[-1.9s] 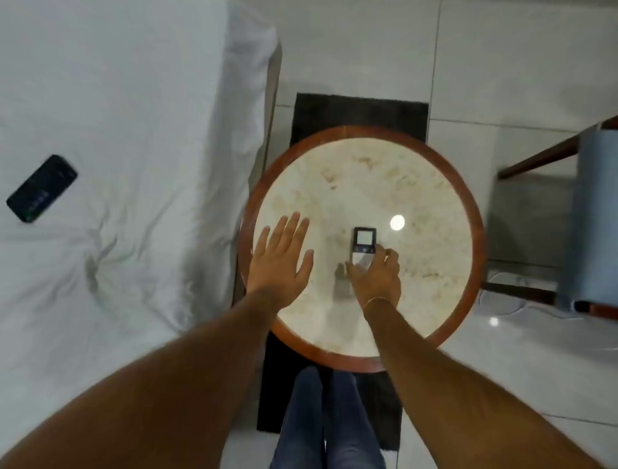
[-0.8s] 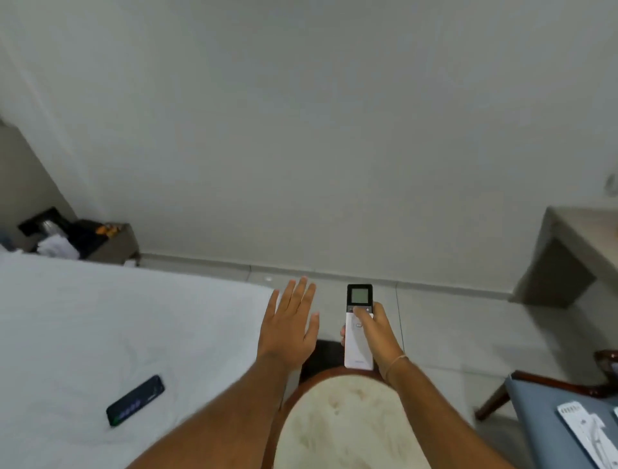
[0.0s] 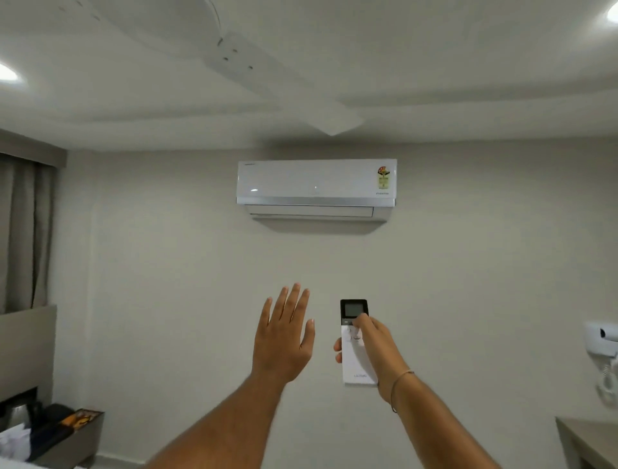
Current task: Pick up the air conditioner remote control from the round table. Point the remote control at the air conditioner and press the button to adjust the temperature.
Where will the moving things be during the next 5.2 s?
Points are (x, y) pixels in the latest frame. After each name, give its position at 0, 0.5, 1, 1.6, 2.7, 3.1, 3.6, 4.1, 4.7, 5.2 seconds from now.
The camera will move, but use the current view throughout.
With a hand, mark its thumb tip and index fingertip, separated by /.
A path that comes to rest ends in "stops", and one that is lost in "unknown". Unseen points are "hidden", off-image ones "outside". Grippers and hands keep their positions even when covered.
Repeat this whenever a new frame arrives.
white air conditioner remote with black top: (357, 342) (360, 315) (360, 313) (362, 310) (360, 312) (364, 313) (362, 318) (365, 326) (370, 322) (371, 320)
left hand: (308, 319)/(304, 288) (314, 293)/(309, 263) (315, 286)/(312, 256) (320, 284)/(315, 256) (315, 289)/(308, 260) (313, 294)/(312, 265) (310, 308)/(312, 280) (314, 313)/(312, 278) (319, 307)/(315, 272) (318, 302)/(313, 268)
right hand: (355, 323)/(346, 329) (359, 296)/(349, 301) (357, 291)/(347, 292) (361, 290)/(350, 293) (359, 293)/(349, 295) (365, 292)/(351, 304) (365, 299)/(350, 308) (372, 303)/(349, 314) (376, 301)/(355, 312) (375, 296)/(359, 310)

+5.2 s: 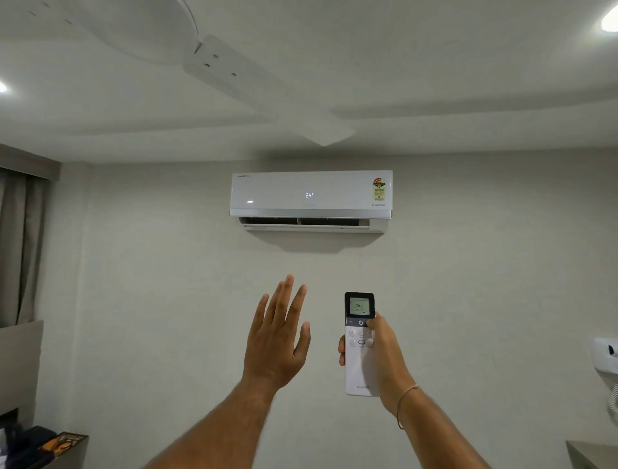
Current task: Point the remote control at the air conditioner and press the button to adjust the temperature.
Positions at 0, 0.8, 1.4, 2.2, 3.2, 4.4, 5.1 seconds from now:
left hand: (304, 323)/(299, 285) (306, 321)/(300, 285) (301, 316)/(295, 280) (296, 314)/(289, 279) (303, 317)/(296, 282) stops
right hand: (366, 317)/(348, 332) (366, 320)/(353, 333) (364, 334)/(351, 323) (362, 330)/(354, 322) (364, 331)/(356, 322) (361, 329)/(351, 324) (355, 327)/(347, 321)

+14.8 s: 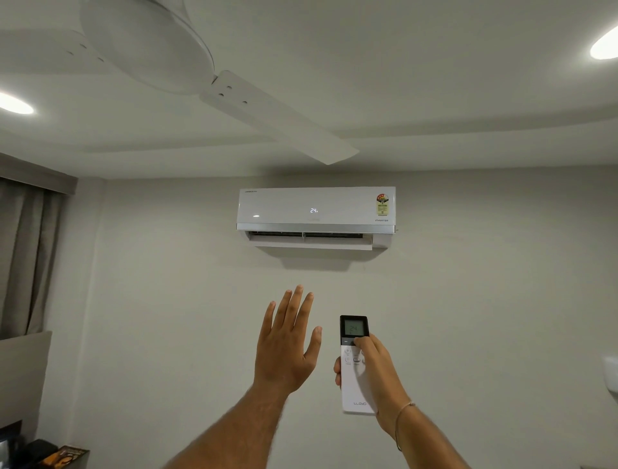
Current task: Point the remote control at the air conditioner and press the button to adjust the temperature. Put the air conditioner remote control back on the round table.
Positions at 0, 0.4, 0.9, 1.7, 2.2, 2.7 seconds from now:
white air conditioner remote with black top: (357, 364) (357, 362) (359, 394) outside outside outside
left hand: (316, 328)/(307, 294) (316, 327)/(308, 293) (319, 365)/(311, 329) outside outside outside
right hand: (356, 341)/(345, 347) (356, 338)/(345, 341) (359, 370)/(350, 373) outside outside outside

